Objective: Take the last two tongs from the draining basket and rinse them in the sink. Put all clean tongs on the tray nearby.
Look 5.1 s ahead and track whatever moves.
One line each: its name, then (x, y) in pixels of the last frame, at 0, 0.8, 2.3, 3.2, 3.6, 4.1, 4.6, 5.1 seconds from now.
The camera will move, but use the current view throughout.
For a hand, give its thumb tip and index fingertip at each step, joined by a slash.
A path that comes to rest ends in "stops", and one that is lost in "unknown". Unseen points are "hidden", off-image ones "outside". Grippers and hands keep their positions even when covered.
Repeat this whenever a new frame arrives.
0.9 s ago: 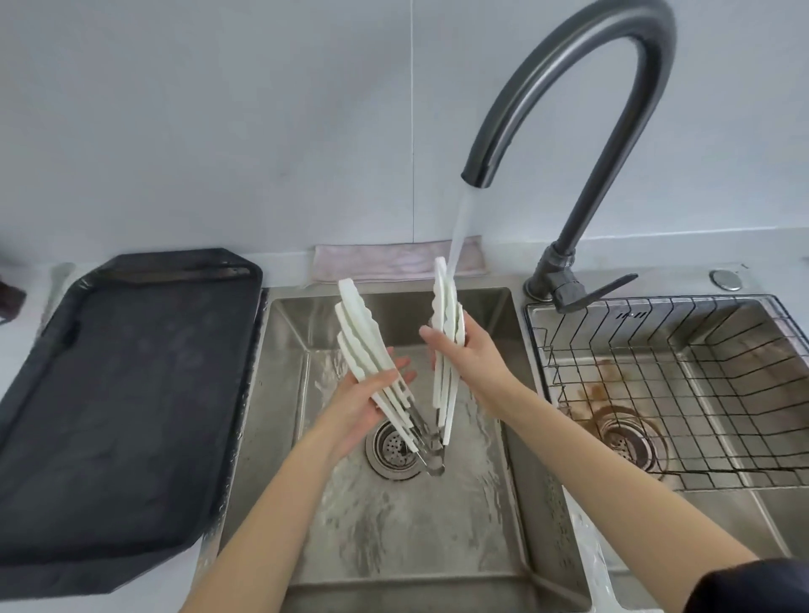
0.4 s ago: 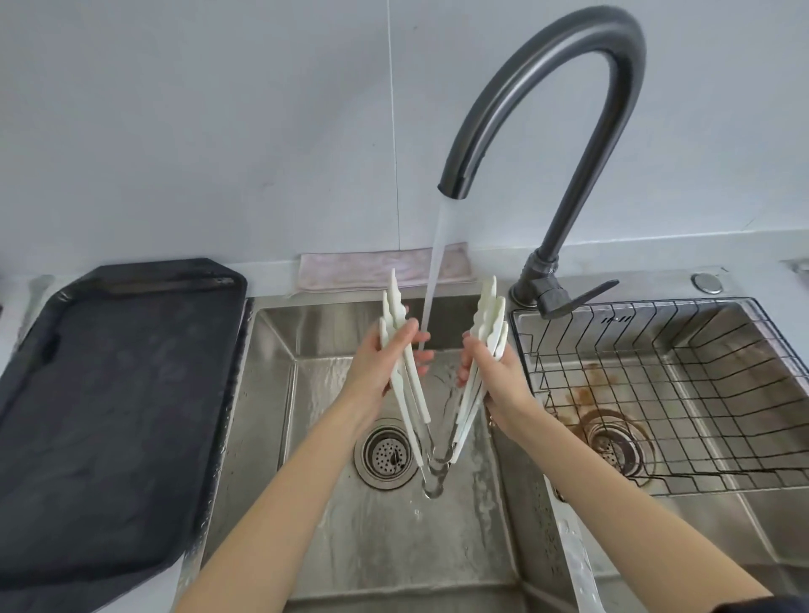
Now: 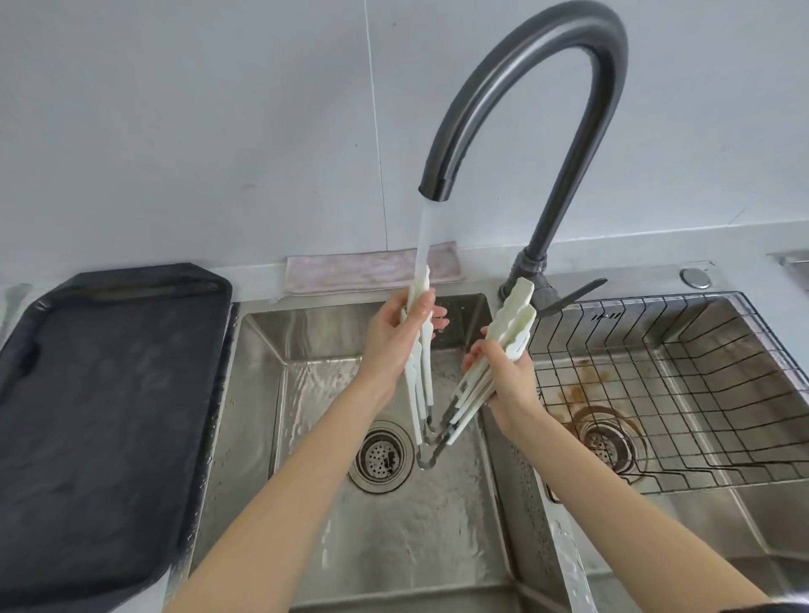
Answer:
bunch of white tongs: (453, 364) (460, 363) (415, 353) (415, 365) (406, 361) (399, 399) (318, 388) (158, 384)
left hand: (431, 290)/(438, 291) (432, 309)/(424, 298) (369, 311)/(376, 307) (370, 327)/(374, 313) (384, 364)/(391, 351) (384, 403)/(386, 398) (295, 382)/(296, 378) (142, 385)/(146, 379)
right hand: (474, 350)/(479, 333) (484, 328)/(485, 325) (587, 275)/(568, 288) (430, 343)/(436, 344) (417, 346)/(426, 356) (411, 393)/(413, 397) (329, 381)/(330, 382) (176, 383)/(174, 379)

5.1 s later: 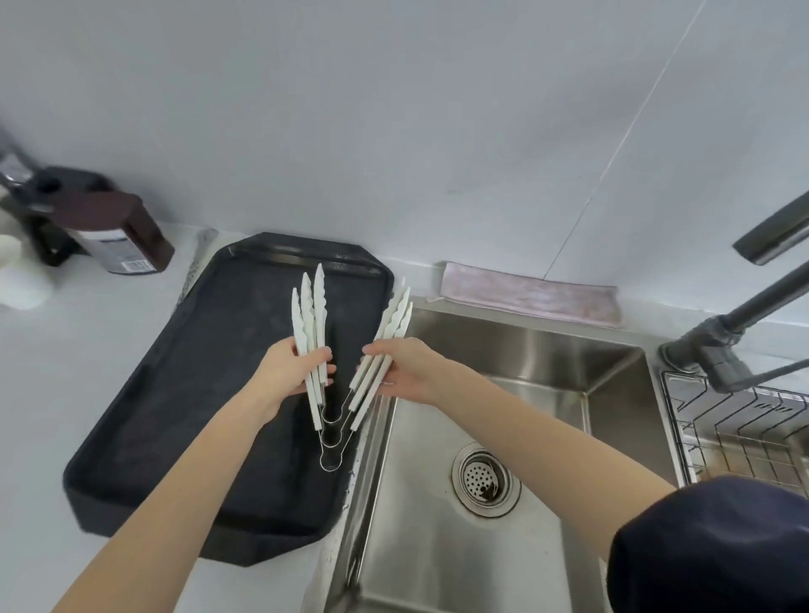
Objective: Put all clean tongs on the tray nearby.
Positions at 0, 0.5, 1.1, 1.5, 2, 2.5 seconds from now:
bunch of white tongs: (344, 354) (318, 354) (311, 357) (316, 336) (322, 326) (324, 326)
left hand: (329, 350)/(328, 345) (297, 351)/(284, 346) (294, 356)/(272, 328) (298, 334)/(285, 317) (305, 325)/(288, 304) (310, 325)/(292, 300)
right hand: (361, 358)/(364, 354) (338, 351)/(358, 350) (334, 364)/(341, 323) (335, 346)/(341, 307) (343, 337)/(347, 301) (355, 336)/(358, 298)

